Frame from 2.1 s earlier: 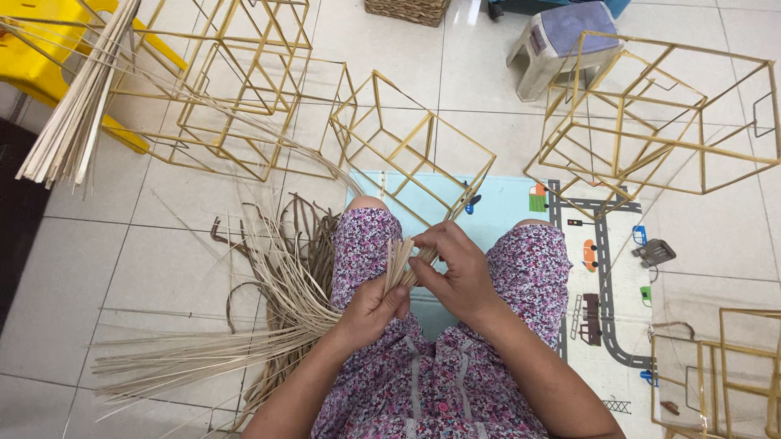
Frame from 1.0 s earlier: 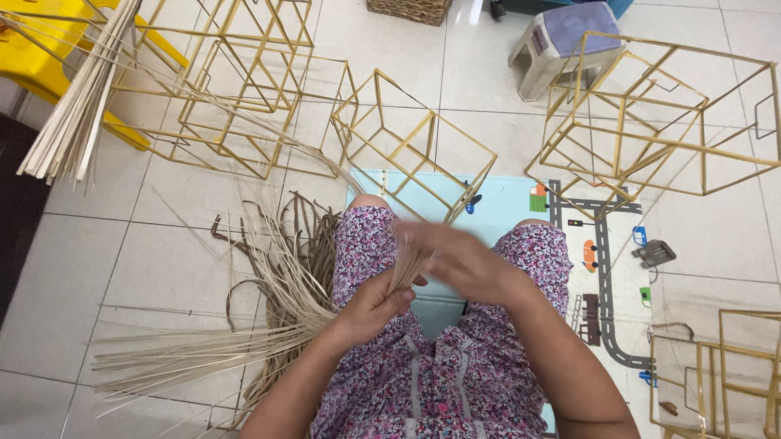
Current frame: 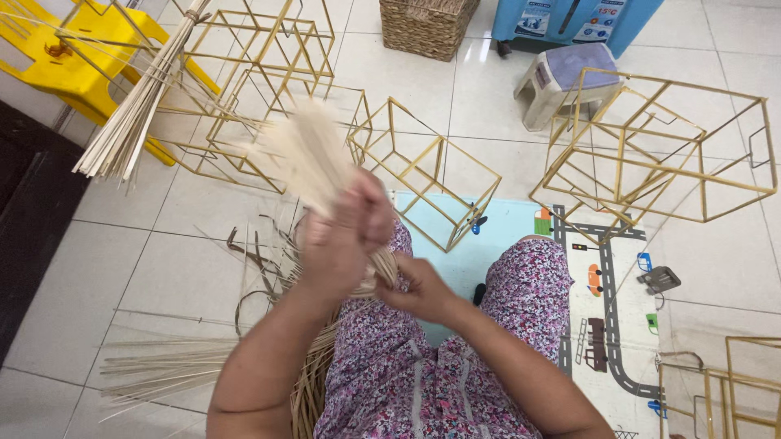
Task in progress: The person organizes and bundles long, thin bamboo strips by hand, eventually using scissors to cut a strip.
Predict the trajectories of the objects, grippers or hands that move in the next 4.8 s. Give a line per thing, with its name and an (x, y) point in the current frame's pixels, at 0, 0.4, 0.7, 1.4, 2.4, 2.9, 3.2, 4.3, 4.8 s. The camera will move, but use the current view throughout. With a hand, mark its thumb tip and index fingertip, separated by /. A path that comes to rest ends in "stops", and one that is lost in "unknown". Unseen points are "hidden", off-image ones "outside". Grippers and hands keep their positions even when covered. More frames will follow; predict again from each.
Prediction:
bundle of long pale bamboo strips: (360, 244) (357, 219) (406, 227) (421, 255) (463, 275) (476, 289) (489, 289) (634, 279) (729, 266)
small gold rectangular wire frame: (425, 173) (425, 173) (425, 173) (425, 173) (425, 173) (425, 173) (425, 173) (425, 192) (485, 192)
left hand: (357, 187)/(376, 200) outside/(32, 171) (60, 168)/(102, 166) (255, 177)/(277, 178) (431, 202)/(435, 199) (437, 185)/(441, 186) (460, 190)/(463, 191) (441, 227)/(437, 224) (505, 128)/(502, 128)
right hand: (378, 294)/(378, 283) (499, 216)/(512, 192) (732, 219)/(732, 223) (620, 302)/(628, 270) (463, 282)/(457, 297) (477, 299)/(466, 308) (484, 296)/(483, 312) (632, 298)/(623, 315) (728, 285)/(721, 309)

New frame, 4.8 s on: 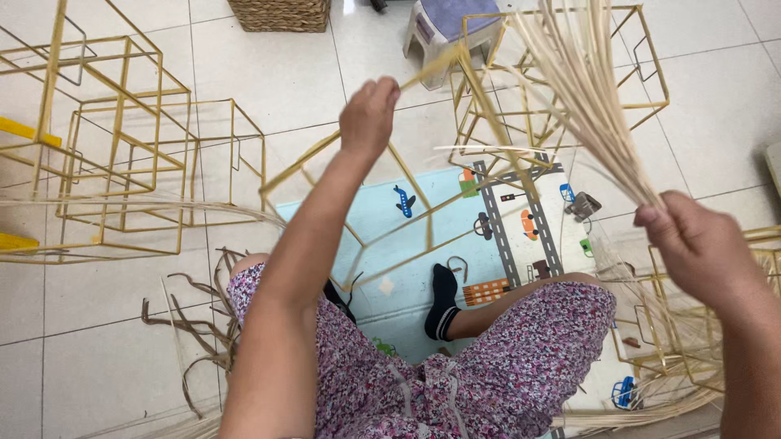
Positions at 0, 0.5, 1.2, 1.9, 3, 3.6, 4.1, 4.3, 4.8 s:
bundle of long pale bamboo strips: (641, 193) (590, 168) (538, 254) (524, 249) (450, 246) (447, 248) (449, 250) stops
small gold rectangular wire frame: (397, 171) (367, 209) (336, 186) (334, 173) (383, 199) stops
left hand: (396, 92)/(393, 94) (375, 158)/(379, 166) (390, 266)/(373, 241) (347, 217)/(348, 219) (364, 222)/(366, 212) (363, 222)/(369, 228) (352, 222)/(365, 229) (352, 222)/(366, 229) (405, 242)/(413, 245)
right hand: (644, 214)/(641, 236) (597, 188)/(613, 205) (474, 225)/(486, 232) (449, 210)/(463, 220) (406, 241)/(415, 255) (414, 242)/(415, 257) stops

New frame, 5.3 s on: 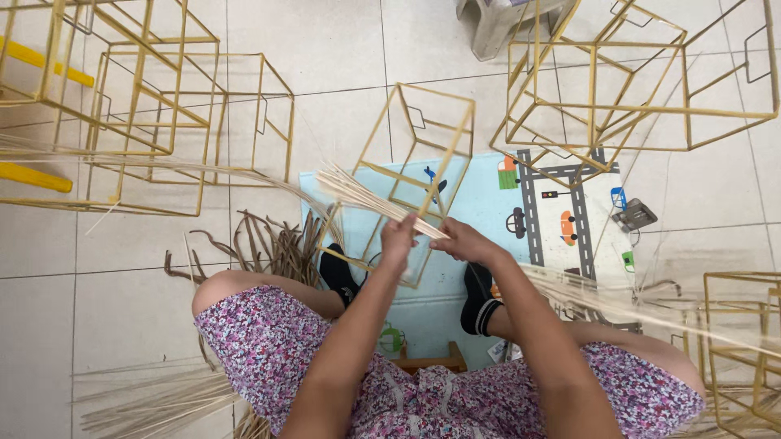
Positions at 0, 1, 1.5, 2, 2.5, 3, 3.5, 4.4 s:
bundle of long pale bamboo strips: (476, 252) (404, 265) (414, 254) (425, 267) (413, 258) (405, 247) (408, 255) (438, 254)
small gold rectangular wire frame: (405, 183) (392, 159) (415, 177) (469, 235) (416, 226) (446, 225) (433, 215) (431, 210)
left hand: (414, 215)/(415, 220) (300, 219)/(310, 216) (296, 175)/(302, 181) (372, 254)/(407, 264) (420, 256)/(428, 265) (413, 246)/(418, 248) (382, 239)/(386, 242) (372, 234)/(375, 238)
right hand: (431, 243)/(442, 242) (457, 287)/(434, 239) (459, 277)/(449, 283) (441, 273)/(442, 284) (422, 266)/(428, 275) (414, 255)/(421, 266) (407, 266)/(418, 256) (487, 265)/(488, 261)

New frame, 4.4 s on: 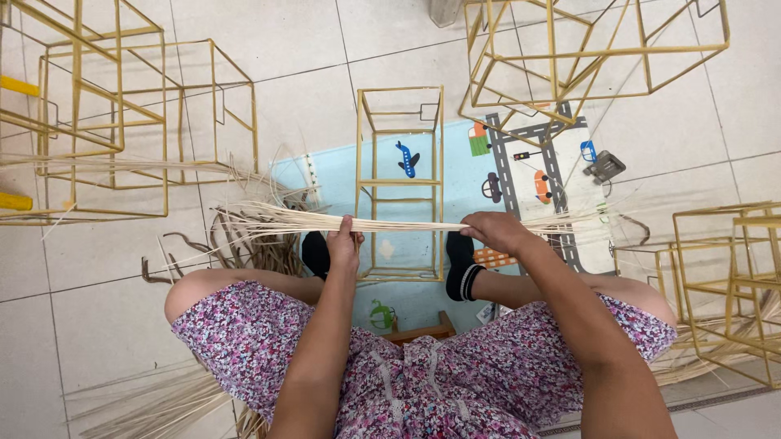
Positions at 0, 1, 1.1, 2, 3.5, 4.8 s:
bundle of long pale bamboo strips: (415, 227) (415, 227) (415, 227) (383, 215) (407, 163) (465, 97)
left hand: (348, 214)/(351, 218) (349, 215)/(353, 221) (349, 215)/(354, 220) (318, 222)/(318, 215) (293, 229)/(299, 226) (463, 223)/(456, 167)
right hand: (463, 231)/(464, 228) (466, 231)/(471, 234) (466, 231)/(473, 237) (459, 216)/(465, 219) (487, 201)/(484, 211) (553, 168)/(539, 184)

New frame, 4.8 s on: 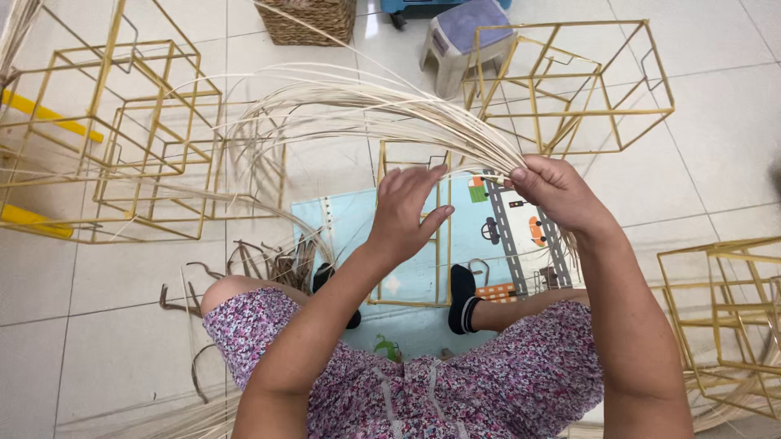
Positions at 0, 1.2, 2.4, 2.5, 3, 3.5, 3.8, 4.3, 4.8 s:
bundle of long pale bamboo strips: (451, 124) (454, 214) (546, 210) (537, 218) (492, 222) (491, 234) (462, 250) (441, 255) (439, 254)
red-handled scissors: hidden hidden hidden hidden hidden hidden hidden (519, 340) (503, 361)
left hand: (450, 210)/(445, 166) (453, 215)/(445, 223) (486, 227)/(481, 231) (480, 235)/(478, 236) (427, 226)/(422, 229) (437, 239)/(433, 243) (430, 249)/(428, 252) (419, 254)/(416, 257) (424, 254)/(419, 257)
right hand: (517, 173)/(509, 188) (456, 219)/(472, 218) (674, 224)/(681, 228) (656, 227)/(658, 231) (553, 230)/(550, 234) (560, 246)/(557, 250) (549, 270)/(547, 274) (528, 331)/(532, 336) (499, 360)/(507, 365)

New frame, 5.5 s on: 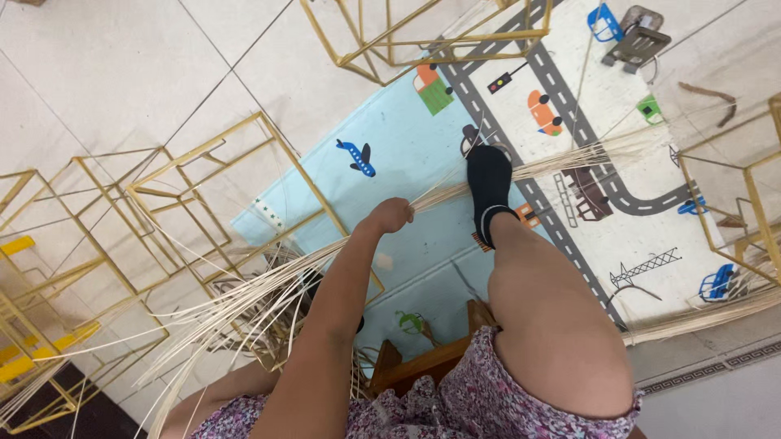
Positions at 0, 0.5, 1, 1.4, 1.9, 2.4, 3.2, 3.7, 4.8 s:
bundle of long pale bamboo strips: (397, 212) (392, 213) (387, 215) (386, 218) (386, 222) (281, 282) (248, 400) (309, 330) (306, 319)
red-handled scissors: (486, 263) (429, 237) (426, 235) (429, 240) (429, 240) (475, 259) (444, 317) (408, 386) (408, 386)
left hand: (413, 210)/(406, 219) (412, 206)/(411, 221) (409, 206)/(412, 221) (411, 209)/(413, 225) (409, 212)/(410, 227) (409, 188)/(408, 194) outside/(557, 425) (221, 315)/(243, 261) outside
right hand: (458, 254)/(474, 237) (443, 241)/(450, 242) (435, 256)/(439, 271) (427, 243)/(434, 261) (426, 240)/(429, 257) (487, 221)/(494, 230) (299, 426)/(274, 375) (334, 295)/(329, 306) (340, 265)/(336, 287)

